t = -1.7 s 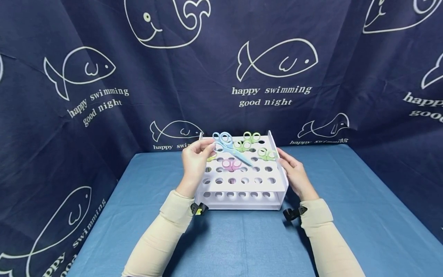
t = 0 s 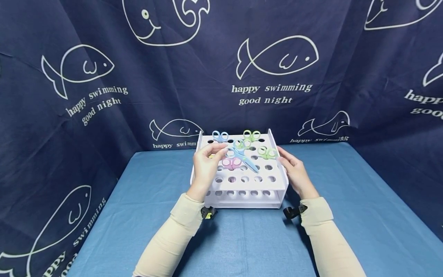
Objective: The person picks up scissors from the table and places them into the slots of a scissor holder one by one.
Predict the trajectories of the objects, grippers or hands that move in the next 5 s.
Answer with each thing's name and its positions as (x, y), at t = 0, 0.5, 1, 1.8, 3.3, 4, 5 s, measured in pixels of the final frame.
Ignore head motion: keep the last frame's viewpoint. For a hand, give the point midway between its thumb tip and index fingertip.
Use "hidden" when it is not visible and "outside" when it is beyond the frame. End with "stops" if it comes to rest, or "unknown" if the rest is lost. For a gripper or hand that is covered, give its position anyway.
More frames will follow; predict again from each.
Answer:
light blue scissors: (240, 155) (244, 156) (248, 159) (254, 165) (258, 171) (257, 174) (259, 176)
left hand: (231, 147) (235, 147) (241, 148) (249, 152) (259, 162) (260, 166) (261, 169)

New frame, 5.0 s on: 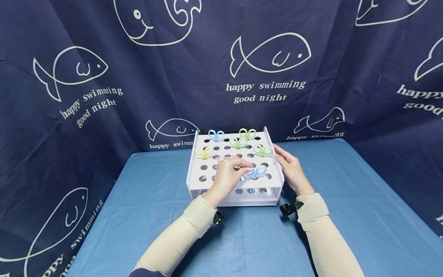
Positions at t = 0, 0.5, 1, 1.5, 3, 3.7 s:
left hand: (256, 167) (256, 168) (255, 168) (255, 167) (209, 155) unknown

